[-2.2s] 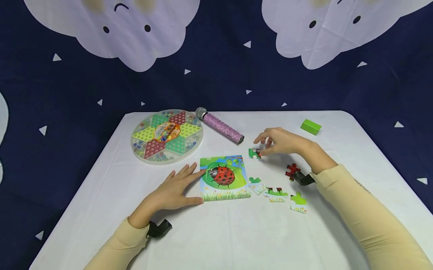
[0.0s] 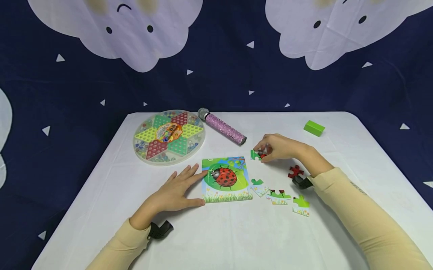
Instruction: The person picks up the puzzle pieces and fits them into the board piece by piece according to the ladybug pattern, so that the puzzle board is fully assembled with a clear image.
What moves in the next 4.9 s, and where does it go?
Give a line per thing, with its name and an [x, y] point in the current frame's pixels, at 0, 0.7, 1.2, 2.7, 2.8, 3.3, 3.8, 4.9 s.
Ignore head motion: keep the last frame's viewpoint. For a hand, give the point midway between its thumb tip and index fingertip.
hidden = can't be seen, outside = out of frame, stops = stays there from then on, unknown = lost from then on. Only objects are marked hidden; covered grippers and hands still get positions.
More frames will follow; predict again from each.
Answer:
green puzzle piece with ladybug head: [258, 154] [258, 155] [256, 156] [227, 174] [224, 175] [215, 180] [212, 179] [211, 179]
right hand: [259, 157] [259, 159] [258, 158] [229, 176] [227, 177] [219, 180] [215, 182] [213, 181]

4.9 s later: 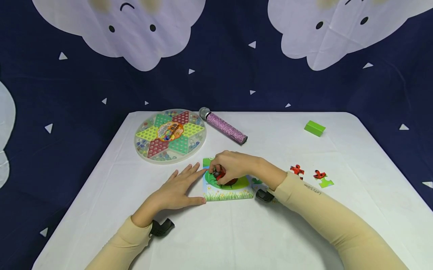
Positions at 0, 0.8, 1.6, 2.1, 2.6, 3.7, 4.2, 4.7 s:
right hand: [215, 180] [214, 181] [213, 181] [217, 178] [236, 170] [277, 165] [293, 173] [293, 174]

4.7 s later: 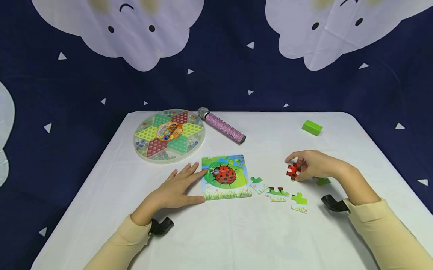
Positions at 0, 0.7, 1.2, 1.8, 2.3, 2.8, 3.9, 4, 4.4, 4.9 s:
red black-spotted puzzle piece: [294, 171] [293, 171] [291, 168] [277, 165] [267, 163] [254, 164] [232, 171] [230, 172] [226, 174] [224, 176]
right hand: [291, 173] [293, 174] [293, 172] [280, 168] [268, 166] [256, 167] [235, 173] [233, 174] [228, 178] [226, 179]

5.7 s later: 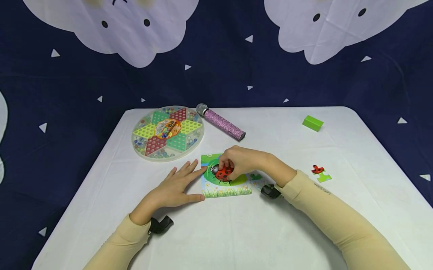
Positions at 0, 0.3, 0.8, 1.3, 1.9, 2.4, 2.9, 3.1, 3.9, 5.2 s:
right hand: [226, 177] [225, 177] [225, 177] [225, 176] [229, 170] [249, 161] [283, 156] [292, 158] [318, 173] [316, 174]

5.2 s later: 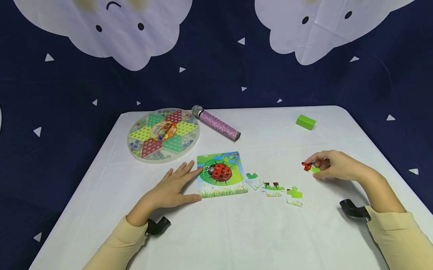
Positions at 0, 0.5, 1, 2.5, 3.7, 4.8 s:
red and light-green puzzle piece: [311, 167] [310, 166] [311, 167] [266, 156] [234, 169] [233, 171]
right hand: [310, 171] [310, 169] [311, 169] [269, 157] [236, 171] [234, 174]

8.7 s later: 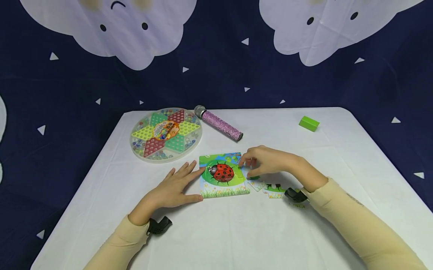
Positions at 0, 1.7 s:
right hand: [244, 173] [254, 180]

